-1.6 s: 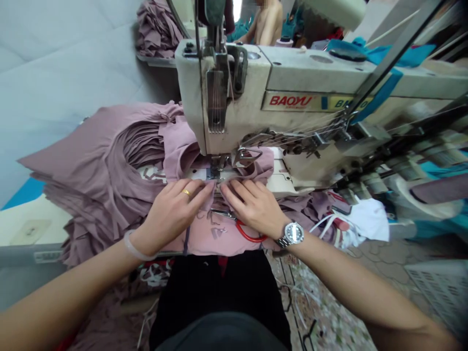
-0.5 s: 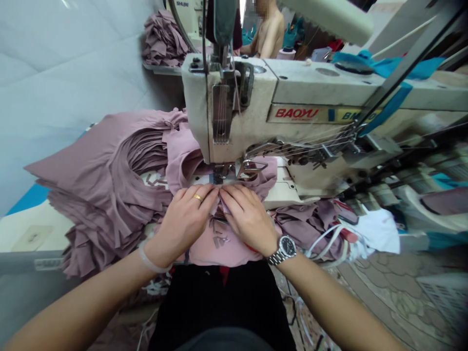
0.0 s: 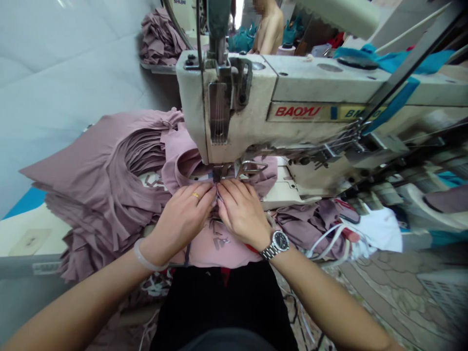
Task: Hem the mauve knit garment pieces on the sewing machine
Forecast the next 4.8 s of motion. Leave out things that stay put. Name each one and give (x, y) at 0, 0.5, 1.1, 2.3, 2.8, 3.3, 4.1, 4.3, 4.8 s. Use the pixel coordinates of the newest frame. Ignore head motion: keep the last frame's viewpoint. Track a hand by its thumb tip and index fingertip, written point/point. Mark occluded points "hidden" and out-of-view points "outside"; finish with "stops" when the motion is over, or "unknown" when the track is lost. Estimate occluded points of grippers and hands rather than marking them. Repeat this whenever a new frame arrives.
mauve knit garment piece: (89, 158) (89, 158) (89, 158) hidden (146, 120) (161, 135) (188, 164) (186, 161) (186, 158)

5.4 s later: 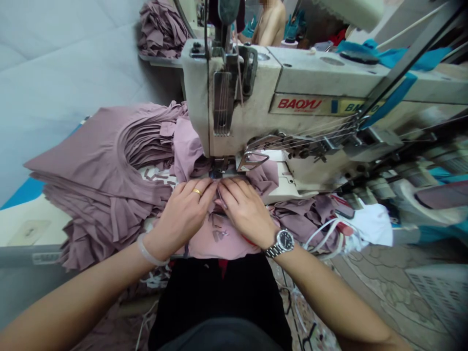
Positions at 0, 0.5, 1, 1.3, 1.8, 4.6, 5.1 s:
mauve knit garment piece: (94, 151) (94, 151) (94, 151) (94, 151) (94, 151) (147, 116) (192, 161)
left hand: (207, 200)/(216, 183) (208, 197)/(216, 180) (213, 198)/(216, 186) (215, 197)/(215, 181) (211, 194)/(214, 180) (147, 98)/(146, 102) (181, 154)/(193, 143)
right hand: (219, 202)/(217, 186) (223, 196)/(217, 179) (221, 195)/(216, 188) (222, 189)/(217, 180) (229, 188)/(219, 179) unknown

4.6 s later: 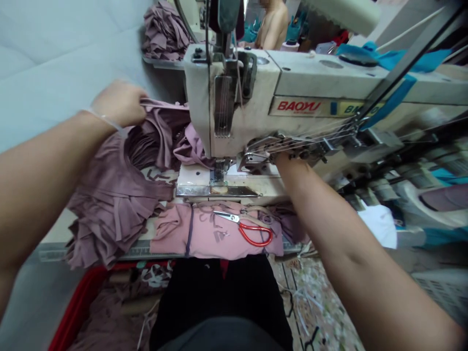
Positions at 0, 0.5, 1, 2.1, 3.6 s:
mauve knit garment piece: (150, 117) (192, 161) (172, 163) (185, 158) (185, 153)
left hand: (150, 100)/(149, 104) (183, 154)/(194, 144) (135, 158)/(132, 166) (209, 201)/(218, 187) (207, 200)/(218, 190)

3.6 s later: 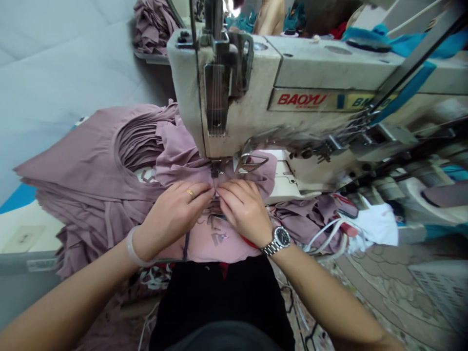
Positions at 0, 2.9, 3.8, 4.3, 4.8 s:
mauve knit garment piece: (88, 151) (150, 131) (172, 156) stops
left hand: (203, 203)/(215, 193) (117, 133)/(121, 126) (202, 207)/(213, 187) (200, 203)/(211, 195) (201, 209)/(209, 200)
right hand: (221, 199)/(215, 191) (271, 171)/(268, 165) (236, 205)/(223, 186) (232, 207)/(225, 189) (231, 208)/(225, 193)

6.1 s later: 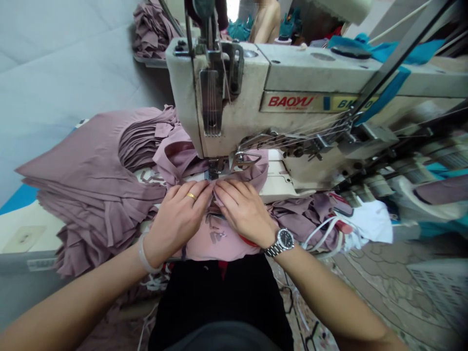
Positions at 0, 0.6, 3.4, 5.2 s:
mauve knit garment piece: (173, 156) (173, 155) (185, 164) hidden
mauve knit garment piece: (91, 154) (91, 154) (169, 139) (176, 153)
left hand: (202, 202)/(214, 186) (204, 202)/(213, 191) (153, 155)/(159, 147) unknown
right hand: (219, 204)/(214, 187) (219, 198)/(213, 190) (262, 178)/(256, 167) (230, 208)/(225, 197)

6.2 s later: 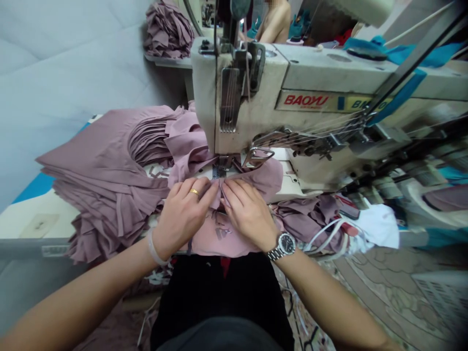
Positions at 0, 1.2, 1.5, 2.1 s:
left hand: (207, 199)/(219, 183) (211, 194)/(220, 178) (212, 196)/(220, 183) (220, 192)/(220, 179)
right hand: (225, 202)/(221, 185) (224, 196)/(222, 179) (225, 195)/(221, 180) (227, 188)/(220, 178)

